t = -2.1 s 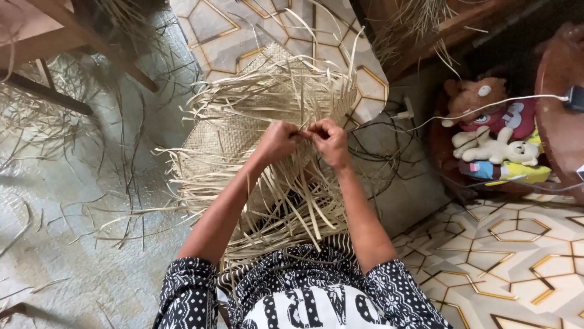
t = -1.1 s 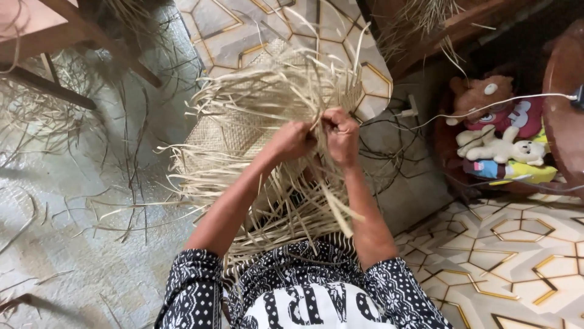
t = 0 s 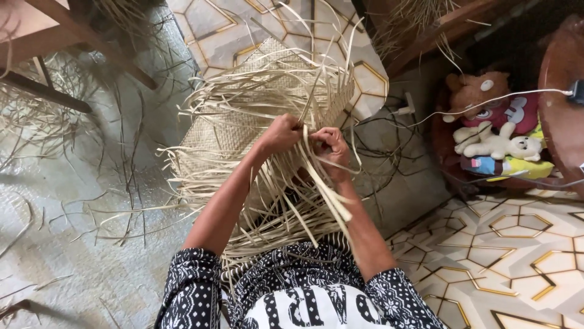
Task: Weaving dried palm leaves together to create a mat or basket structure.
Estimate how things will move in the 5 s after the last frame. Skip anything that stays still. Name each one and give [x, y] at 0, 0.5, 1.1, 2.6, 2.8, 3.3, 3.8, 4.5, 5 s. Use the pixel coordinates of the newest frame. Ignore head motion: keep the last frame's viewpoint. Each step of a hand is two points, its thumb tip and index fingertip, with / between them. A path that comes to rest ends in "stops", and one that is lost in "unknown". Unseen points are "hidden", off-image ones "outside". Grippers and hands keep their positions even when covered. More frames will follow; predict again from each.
left hand: [305, 138]/[298, 142] [308, 137]/[302, 140] [307, 133]/[304, 138] [312, 136]/[310, 139] [316, 141]/[311, 138] [313, 133]/[311, 131] [309, 134]/[310, 133] [316, 128]/[318, 126] [309, 103]/[309, 101]
right hand: [309, 140]/[310, 136] [317, 124]/[313, 124] [317, 136]/[316, 132] [321, 132]/[321, 131] [319, 120]/[321, 118] [318, 123]/[319, 117] [313, 147]/[322, 128] [297, 129]/[313, 108] [312, 162]/[313, 157]

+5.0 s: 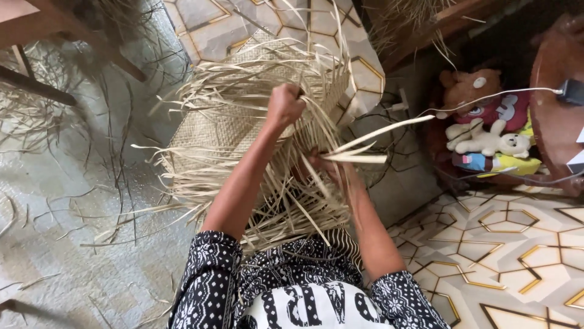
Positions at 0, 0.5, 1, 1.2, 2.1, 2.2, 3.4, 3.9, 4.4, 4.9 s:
left hand: [305, 102]/[305, 100] [225, 31]/[219, 31] [130, 21]/[139, 32] [251, 89]/[252, 91] [253, 133]/[260, 133] [219, 122]/[224, 122] [296, 125]/[287, 134] [301, 126]/[294, 134] [305, 123]/[298, 140] [311, 128]/[294, 134]
right hand: [308, 163]/[309, 157] [336, 201]/[334, 196] [387, 190]/[386, 202] [370, 190]/[366, 204] [295, 176]/[302, 152] [307, 177]/[306, 160] [299, 171]/[313, 138] [299, 207]/[294, 201] [288, 153]/[313, 130] [313, 129]/[311, 122]

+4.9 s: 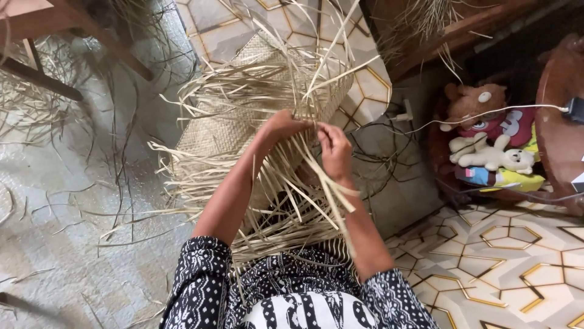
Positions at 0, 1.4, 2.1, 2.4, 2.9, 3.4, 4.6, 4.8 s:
partly woven palm leaf basket: [255, 139] [251, 137] [232, 146] [242, 144] [248, 142] stops
left hand: [316, 132]/[299, 137] [310, 122]/[305, 128] [310, 122]/[296, 126] [270, 141]/[257, 138] [303, 139]/[286, 123] [284, 135]/[281, 128] [285, 137]/[292, 137] [283, 137]/[288, 140]
right hand: [318, 133]/[317, 126] [311, 117]/[311, 117] [283, 98]/[267, 82] [294, 110]/[303, 78] [305, 127]/[305, 128] [289, 153]/[290, 148] [286, 131]/[288, 124] [291, 131]/[294, 127]

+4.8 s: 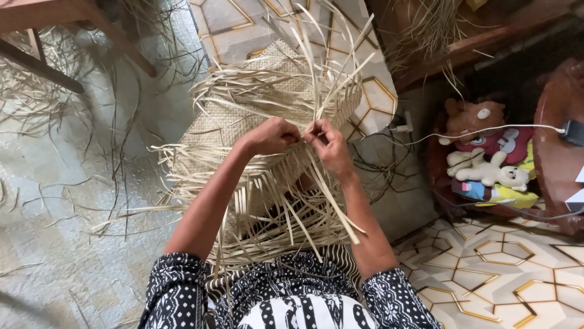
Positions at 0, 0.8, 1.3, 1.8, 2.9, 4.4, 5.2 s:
left hand: [293, 144]/[297, 146] [298, 147]/[298, 148] [303, 148]/[302, 148] [302, 150]/[304, 148] [306, 149]/[299, 150] stops
right hand: [303, 138]/[306, 135] [308, 151]/[305, 144] [319, 126]/[317, 126] [312, 138]/[313, 139] [314, 152]/[320, 151] [311, 135]/[311, 132] [330, 146]/[329, 147]

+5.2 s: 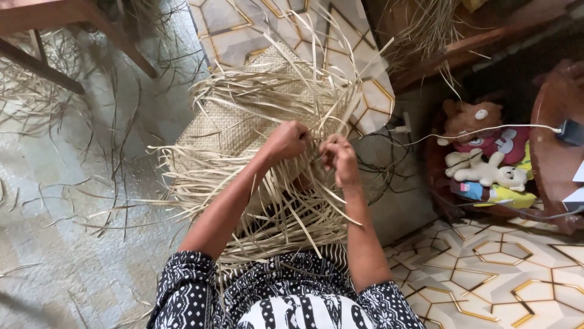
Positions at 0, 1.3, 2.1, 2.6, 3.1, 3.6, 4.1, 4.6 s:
left hand: [306, 145]/[303, 149] [306, 139]/[303, 145] [311, 142]/[309, 146] [313, 144]/[307, 148] [311, 141]/[307, 144] [313, 141]/[311, 143] stops
right hand: [328, 144]/[327, 145] [320, 138]/[318, 142] [323, 139]/[318, 140] [313, 133]/[315, 129] [319, 143]/[322, 153] [326, 139]/[324, 138] [314, 133]/[318, 132] [329, 139]/[331, 145]

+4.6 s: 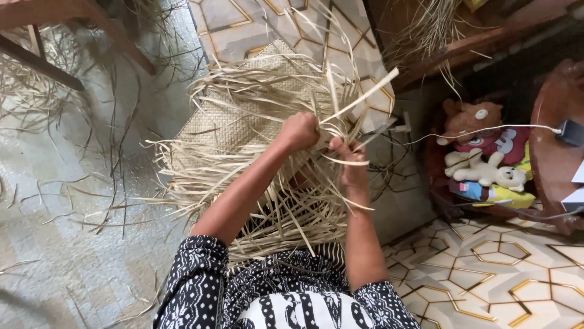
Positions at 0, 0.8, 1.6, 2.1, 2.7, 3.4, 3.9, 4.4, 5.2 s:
left hand: [315, 139]/[310, 138] [307, 138]/[305, 138] [305, 128]/[302, 128] [307, 131]/[305, 129] [298, 78]/[301, 78] [295, 142]/[289, 145] [314, 149]/[293, 146] [311, 130]/[308, 129] [321, 128]/[306, 134]
right hand: [328, 137]/[330, 144] [308, 120]/[311, 121] [313, 132]/[317, 129] [293, 172]/[311, 137] [311, 183]/[320, 160] [304, 195]/[310, 164] [382, 152]/[354, 144] [315, 133]/[313, 123] [318, 129]/[312, 128]

